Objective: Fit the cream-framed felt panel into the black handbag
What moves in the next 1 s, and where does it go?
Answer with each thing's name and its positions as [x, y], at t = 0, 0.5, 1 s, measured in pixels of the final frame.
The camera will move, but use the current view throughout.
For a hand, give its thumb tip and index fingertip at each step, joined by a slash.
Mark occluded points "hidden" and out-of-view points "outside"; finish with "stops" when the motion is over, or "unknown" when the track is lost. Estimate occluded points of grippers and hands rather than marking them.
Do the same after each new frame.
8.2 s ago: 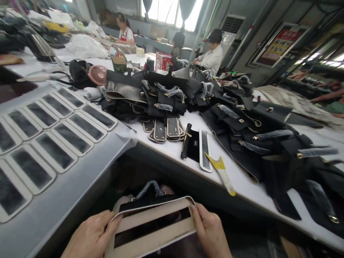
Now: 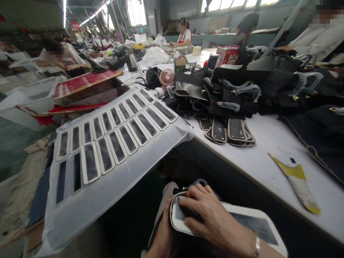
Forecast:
black handbag: [207, 229] [211, 232] [212, 234]

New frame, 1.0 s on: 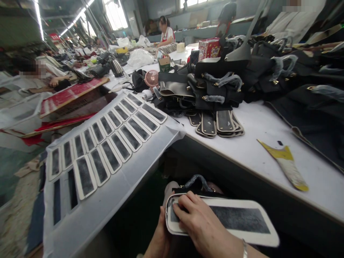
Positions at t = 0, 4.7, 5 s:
black handbag: [207, 229] [208, 215] [209, 210]
left hand: [163, 206]/[180, 199] [168, 208]/[178, 204] [172, 207]/[175, 196]
right hand: [182, 217]/[174, 216] [182, 226]/[172, 216] [185, 221]/[176, 210]

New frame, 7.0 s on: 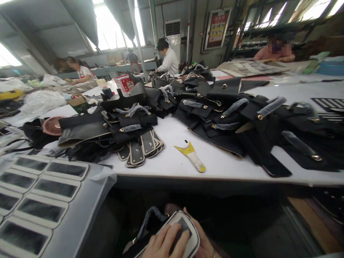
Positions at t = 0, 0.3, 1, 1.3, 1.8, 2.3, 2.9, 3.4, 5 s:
black handbag: [157, 237] [157, 237] [158, 238] [156, 249] [160, 257] outside outside [155, 245] [159, 239]
cream-framed felt panel: [169, 242] [169, 243] [168, 244] [162, 255] outside outside outside [159, 251] [167, 245]

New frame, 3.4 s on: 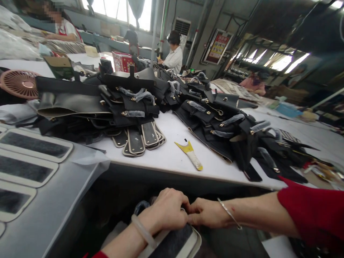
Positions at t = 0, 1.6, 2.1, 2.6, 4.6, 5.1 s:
black handbag: [164, 238] [168, 231] [168, 229] [159, 247] outside outside
cream-framed felt panel: [168, 243] [176, 237] [178, 233] [168, 254] outside outside
left hand: [182, 215]/[191, 213] [175, 214]/[170, 218] [175, 215]/[171, 218] [178, 218]/[171, 219] [130, 243]/[129, 251] [124, 234]/[123, 233]

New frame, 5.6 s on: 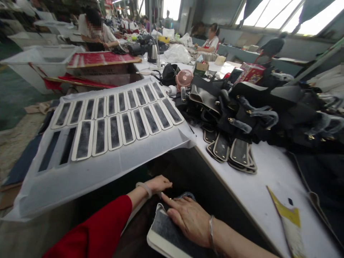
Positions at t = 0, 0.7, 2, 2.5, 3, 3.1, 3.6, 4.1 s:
black handbag: [169, 229] [200, 233] outside [219, 255] [201, 257] outside outside outside
cream-framed felt panel: [177, 239] [201, 245] [211, 257] [214, 253] [204, 254] outside outside [200, 253]
left hand: [174, 186]/[171, 191] [183, 218]/[180, 218] outside outside outside outside outside outside
right hand: [168, 210]/[162, 196] [216, 235]/[201, 218] unknown

